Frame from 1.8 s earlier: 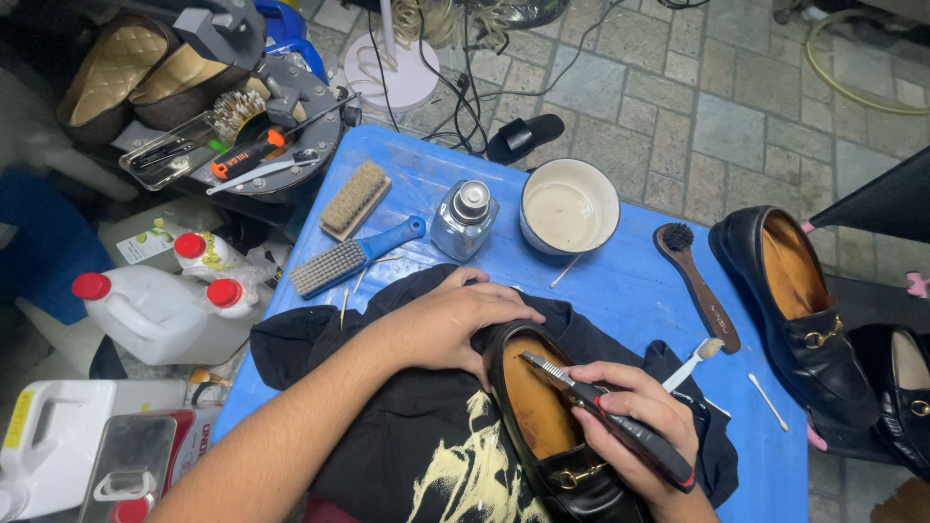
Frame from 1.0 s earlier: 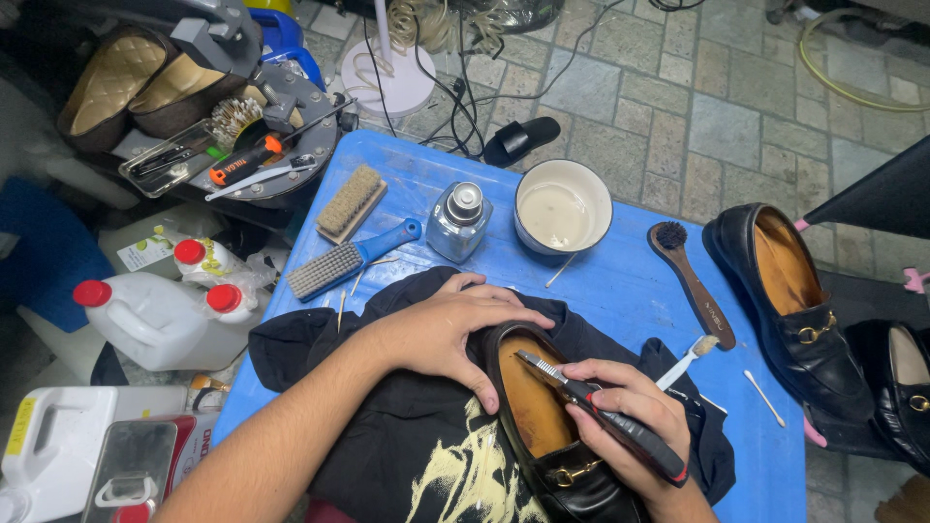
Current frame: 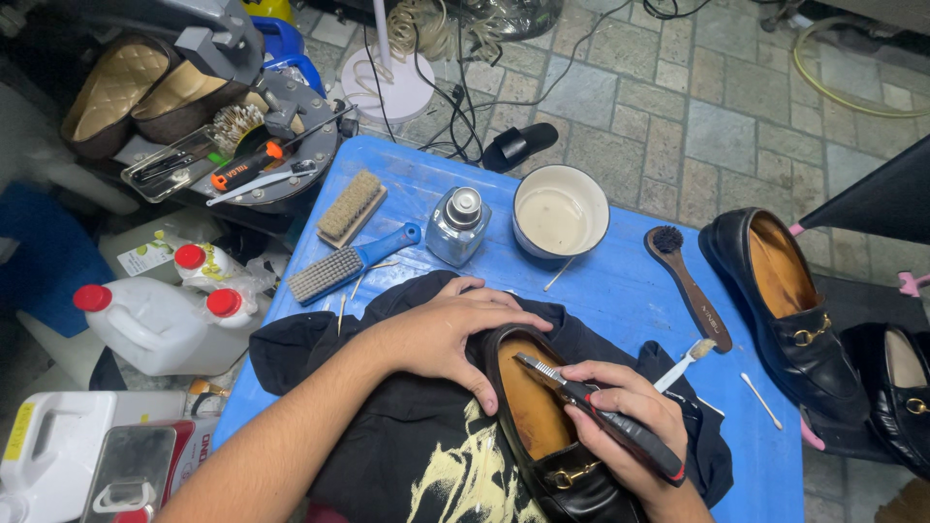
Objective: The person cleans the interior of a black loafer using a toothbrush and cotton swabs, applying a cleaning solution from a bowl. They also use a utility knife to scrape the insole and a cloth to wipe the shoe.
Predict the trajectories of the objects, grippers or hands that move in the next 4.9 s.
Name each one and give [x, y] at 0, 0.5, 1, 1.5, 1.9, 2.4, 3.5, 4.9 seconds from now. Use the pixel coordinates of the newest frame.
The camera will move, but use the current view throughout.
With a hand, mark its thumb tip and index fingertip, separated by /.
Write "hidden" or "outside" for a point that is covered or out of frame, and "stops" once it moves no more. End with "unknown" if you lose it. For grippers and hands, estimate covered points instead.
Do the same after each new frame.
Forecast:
black loafer with gold buckle: [554, 434] [554, 435] [554, 436] [556, 437] [552, 441] [544, 440] [555, 415] [544, 410]
black and red utility knife: [603, 417] [602, 416] [601, 417] [616, 405] [722, 372] [696, 412] [637, 391] [601, 386]
white toothbrush: [676, 372] [675, 373] [674, 373] [678, 374] [652, 396] [688, 395] [728, 399] [728, 399]
left hand: [489, 419]/[545, 328] [489, 419]/[545, 328] [490, 420]/[546, 328] [491, 422]/[546, 331] [479, 447]/[515, 350] [471, 430]/[505, 359] [493, 446]/[481, 378] [470, 430]/[497, 333]
right hand: [566, 410]/[596, 390] [566, 411]/[595, 390] [564, 411]/[593, 390] [590, 404]/[624, 380] [775, 372]/[740, 365] [662, 412]/[659, 390] [614, 401]/[621, 362] [578, 398]/[575, 370]

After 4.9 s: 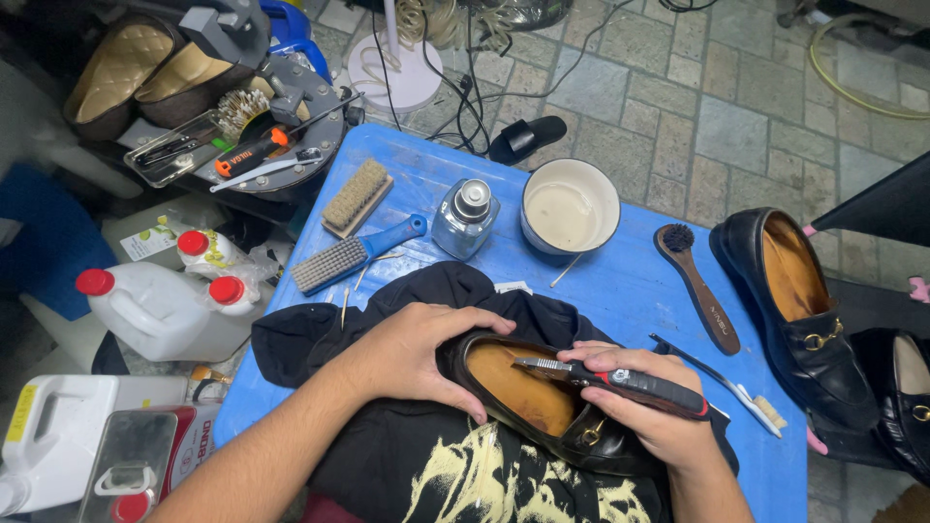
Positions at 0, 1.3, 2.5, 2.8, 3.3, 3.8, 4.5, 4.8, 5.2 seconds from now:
black and red utility knife: [613, 384] [595, 380] [596, 397] [582, 395] [573, 388] [572, 388] [572, 384] stops
right hand: [589, 395]/[587, 366] [563, 389]/[564, 357] [581, 411]/[573, 370] [588, 418]/[588, 380] [580, 409]/[579, 373] [581, 409]/[580, 373] [581, 406]/[582, 371] [575, 412]/[573, 376] [572, 409]/[570, 371]

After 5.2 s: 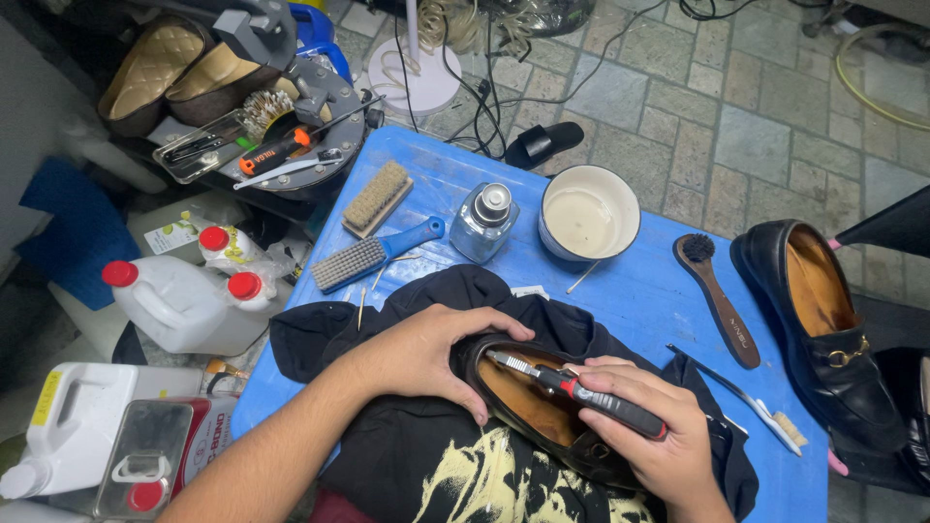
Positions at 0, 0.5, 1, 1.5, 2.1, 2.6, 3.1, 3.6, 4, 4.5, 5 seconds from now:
black and red utility knife: [578, 391] [575, 396] [571, 395] [572, 392] [587, 403] [683, 371] [646, 381] [601, 402] [574, 402] stops
left hand: [486, 425]/[527, 335] [486, 426]/[527, 335] [487, 427]/[528, 336] [486, 428]/[528, 335] [487, 425]/[527, 339] [488, 431]/[481, 361] [494, 433]/[480, 356] [471, 414]/[508, 331] stops
right hand: [585, 416]/[584, 378] [584, 415]/[585, 377] [580, 422]/[578, 379] [578, 421]/[577, 379] [597, 431]/[601, 386] [733, 402]/[728, 367] [669, 408]/[691, 364] [586, 427]/[629, 393] [557, 424]/[601, 396] stops

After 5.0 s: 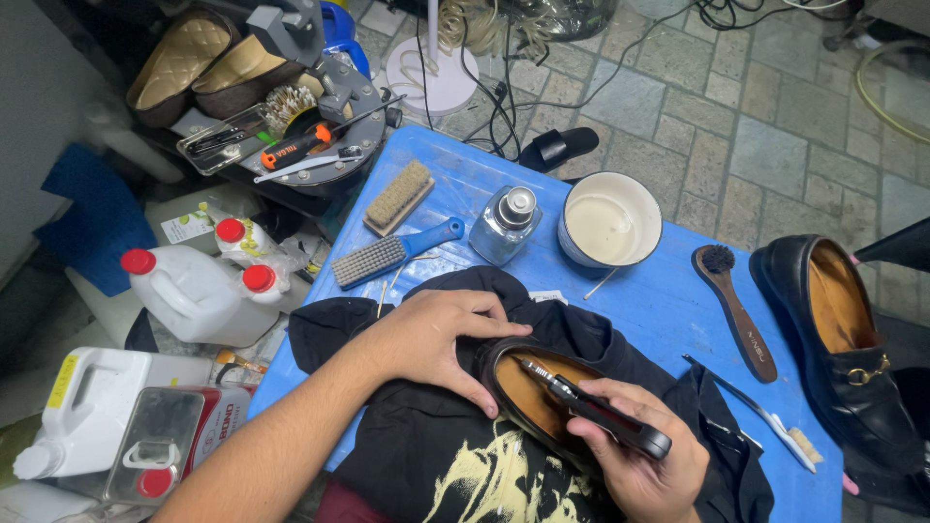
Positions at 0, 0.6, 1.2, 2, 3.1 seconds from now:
black and red utility knife: [590, 407] [579, 418] [575, 420] [577, 417] [572, 427]
right hand: [571, 431]/[613, 400] [561, 439]/[607, 406] stops

